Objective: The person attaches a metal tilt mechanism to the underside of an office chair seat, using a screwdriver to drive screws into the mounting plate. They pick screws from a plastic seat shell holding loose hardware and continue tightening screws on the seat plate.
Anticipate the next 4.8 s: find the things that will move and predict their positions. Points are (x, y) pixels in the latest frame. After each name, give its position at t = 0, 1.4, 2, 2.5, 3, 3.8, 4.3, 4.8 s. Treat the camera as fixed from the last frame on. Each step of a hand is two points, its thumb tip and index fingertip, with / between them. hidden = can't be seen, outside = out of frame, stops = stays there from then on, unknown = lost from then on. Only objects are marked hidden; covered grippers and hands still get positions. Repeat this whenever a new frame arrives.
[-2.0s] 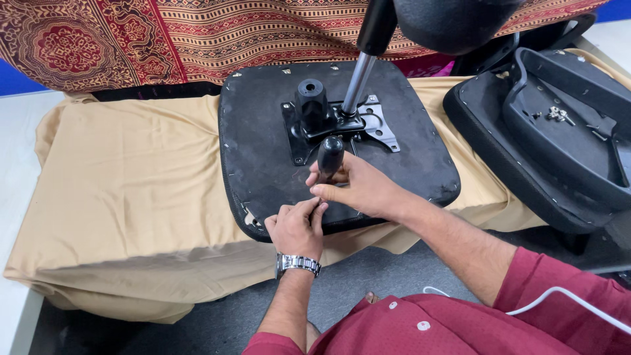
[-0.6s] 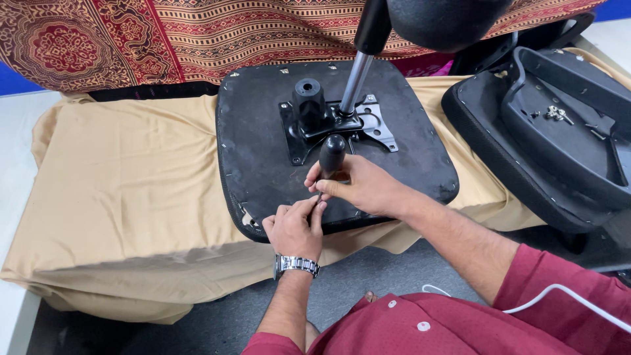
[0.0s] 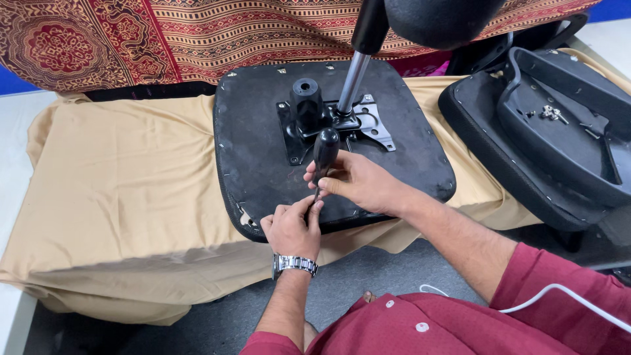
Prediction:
black-handled screwdriver: (323, 158) (329, 161) (324, 162) (338, 163) (329, 162) stops

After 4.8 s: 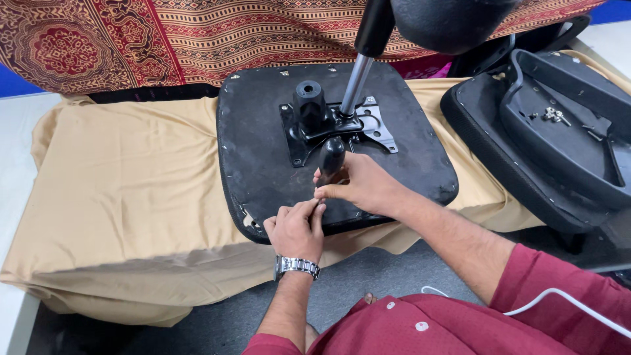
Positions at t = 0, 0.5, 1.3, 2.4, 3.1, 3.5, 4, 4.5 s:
black-handled screwdriver: (329, 164) (333, 163) (324, 167) (324, 167) (317, 164) (320, 164) (331, 164) (314, 173)

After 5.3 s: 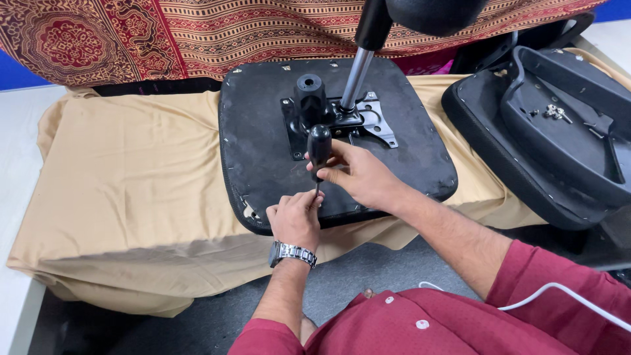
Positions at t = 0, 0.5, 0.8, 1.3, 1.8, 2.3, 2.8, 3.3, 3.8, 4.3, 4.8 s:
right hand: (319, 173)/(308, 152) (314, 184)/(314, 173) (312, 185)/(309, 178) (316, 184)/(314, 170) (315, 183)/(306, 165) (316, 184)/(318, 168) (312, 189)/(308, 169) (310, 184)/(311, 172) (312, 190)/(316, 171) (311, 190)/(307, 174) (314, 190)/(322, 171)

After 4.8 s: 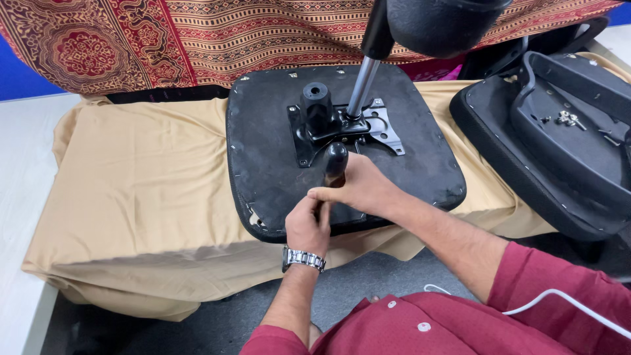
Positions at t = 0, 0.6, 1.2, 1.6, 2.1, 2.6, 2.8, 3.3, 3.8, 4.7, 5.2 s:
right hand: (319, 195)/(327, 176) (319, 195)/(316, 178) (316, 199)/(310, 182) (314, 193)/(309, 175) (318, 192)/(332, 181) (318, 195)/(316, 171) (318, 193)/(326, 178) (316, 199)/(323, 180) (322, 194)/(314, 180) (316, 191)/(328, 173) (318, 193)/(326, 178)

